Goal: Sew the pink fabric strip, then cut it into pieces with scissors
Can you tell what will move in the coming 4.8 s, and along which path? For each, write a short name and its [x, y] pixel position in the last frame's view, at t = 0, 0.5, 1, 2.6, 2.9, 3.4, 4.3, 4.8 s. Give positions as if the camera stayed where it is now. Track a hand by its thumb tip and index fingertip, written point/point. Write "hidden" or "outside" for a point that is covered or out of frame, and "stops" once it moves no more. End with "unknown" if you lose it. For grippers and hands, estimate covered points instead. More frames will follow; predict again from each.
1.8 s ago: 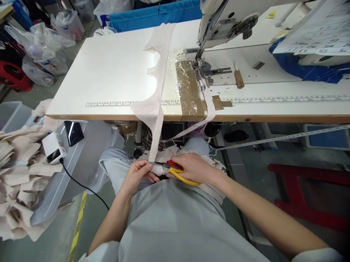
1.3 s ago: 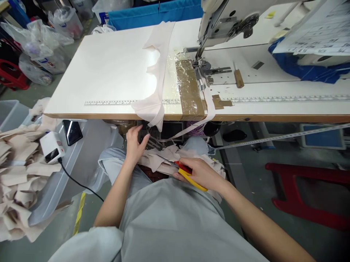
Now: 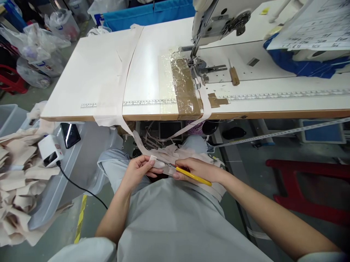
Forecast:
scissors with yellow and red handles: [182, 171] [178, 170] [175, 169] [227, 189] [178, 173] [167, 169] [178, 169] [193, 172]
long pink fabric strip: [114, 102] [114, 104] [113, 104] [128, 104] [130, 106] [130, 106] [131, 100] [123, 103]
left hand: [157, 160]/[156, 163] [154, 159]/[152, 163] [155, 160]/[152, 165] [150, 163]/[151, 164] [145, 166]/[147, 169] [142, 166]/[145, 170] [137, 148]/[131, 141] [131, 150]/[131, 152]
right hand: [172, 176]/[187, 173] [168, 174]/[183, 172] [167, 173]/[183, 171] [201, 186]/[212, 189] [167, 178]/[180, 174] [159, 176]/[173, 168] [169, 172]/[182, 169] [180, 171]/[193, 172]

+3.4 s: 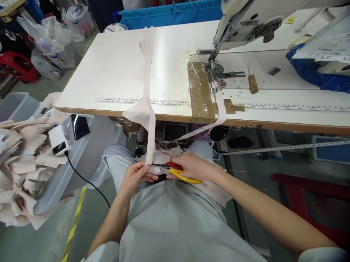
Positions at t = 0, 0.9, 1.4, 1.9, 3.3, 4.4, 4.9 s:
scissors with yellow and red handles: [175, 170] [185, 172] [202, 176] [195, 176] [185, 172] [244, 209] [237, 203]
long pink fabric strip: [144, 103] [144, 98] [135, 101] [127, 100] [127, 101] [138, 112] [147, 118]
left hand: [151, 165]/[152, 168] [145, 147]/[139, 139] [138, 148]/[137, 150] [164, 166]/[162, 168] [161, 160]/[160, 165] [137, 63]/[134, 54] [131, 92]/[131, 99]
right hand: [166, 176]/[181, 170] [176, 174]/[190, 172] [188, 173]/[201, 176] [183, 178]/[196, 179] [175, 174]/[191, 174] [224, 204]/[225, 208] unknown

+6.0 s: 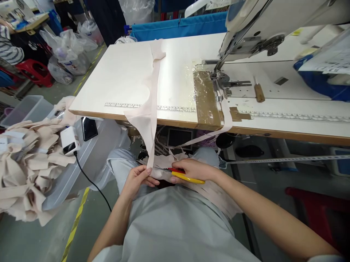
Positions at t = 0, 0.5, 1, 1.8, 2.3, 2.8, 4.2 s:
scissors with yellow and red handles: [178, 173] [177, 173] [180, 173] [195, 181] [195, 178] [197, 178] [189, 176]
long pink fabric strip: [148, 111] [149, 108] [150, 101] [128, 101] [131, 101] [134, 103] [132, 99]
left hand: [153, 168]/[154, 172] [154, 168]/[155, 173] [156, 166]/[157, 167] [161, 162]/[161, 168] [167, 160]/[167, 166] [171, 162]/[170, 165] [180, 167]/[174, 170]
right hand: [170, 181]/[182, 174] [170, 180]/[183, 174] [173, 176]/[185, 174] [184, 182]/[197, 185] [184, 180]/[197, 182] [186, 180]/[199, 180] [178, 174]/[187, 175]

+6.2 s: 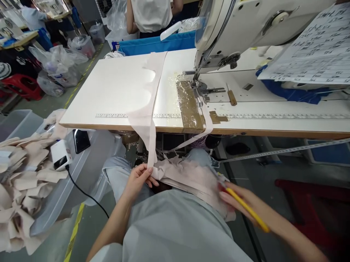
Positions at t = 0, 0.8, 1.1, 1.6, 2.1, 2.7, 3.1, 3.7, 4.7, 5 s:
scissors with yellow and red handles: hidden [177, 179] [177, 179] [179, 179] [190, 188] [208, 184] [192, 186] [186, 184] [185, 181] [217, 193]
long pink fabric strip: [147, 113] [150, 116] [150, 116] [151, 113] [150, 110] [142, 114] [144, 113] [143, 115] [143, 113] [141, 125]
left hand: [154, 168]/[153, 172] [152, 173]/[154, 178] [152, 173]/[154, 179] [148, 164]/[148, 161] [152, 142]/[148, 139] [156, 177]/[158, 176] [164, 174]/[164, 179] [162, 172]/[161, 177] [175, 165]/[171, 170] [150, 110]/[149, 104]

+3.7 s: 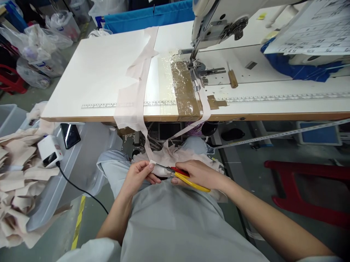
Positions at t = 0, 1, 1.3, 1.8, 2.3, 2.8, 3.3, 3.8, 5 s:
scissors with yellow and red handles: [182, 174] [180, 171] [213, 182] [222, 187] [229, 192] [176, 171] [175, 171] [172, 169] [185, 174]
long pink fabric strip: [133, 103] [133, 101] [132, 115] [134, 126] [152, 104] [152, 104] [153, 103] [153, 98] [125, 106]
left hand: [156, 163]/[156, 168] [169, 156]/[165, 161] [141, 97]/[140, 90] [120, 102]/[124, 108] [152, 164]/[153, 168] [149, 168]/[151, 172] [150, 167]/[150, 172] [149, 165]/[151, 169] [157, 165]/[155, 169]
right hand: [170, 180]/[185, 177] [172, 170]/[179, 172] [197, 173]/[200, 176] unknown

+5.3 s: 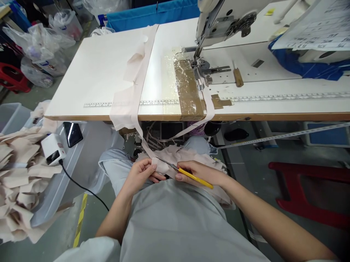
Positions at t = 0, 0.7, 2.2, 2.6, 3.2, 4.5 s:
scissors with yellow and red handles: [184, 172] [180, 173] hidden hidden [173, 168] [186, 172]
long pink fabric strip: [127, 106] [127, 105] [135, 123] [144, 106] [145, 104] [148, 96]
left hand: [160, 164]/[160, 167] [156, 163]/[157, 168] [133, 100]/[134, 108] [150, 160]/[149, 164] [148, 161]/[149, 166] [153, 154]/[159, 149]

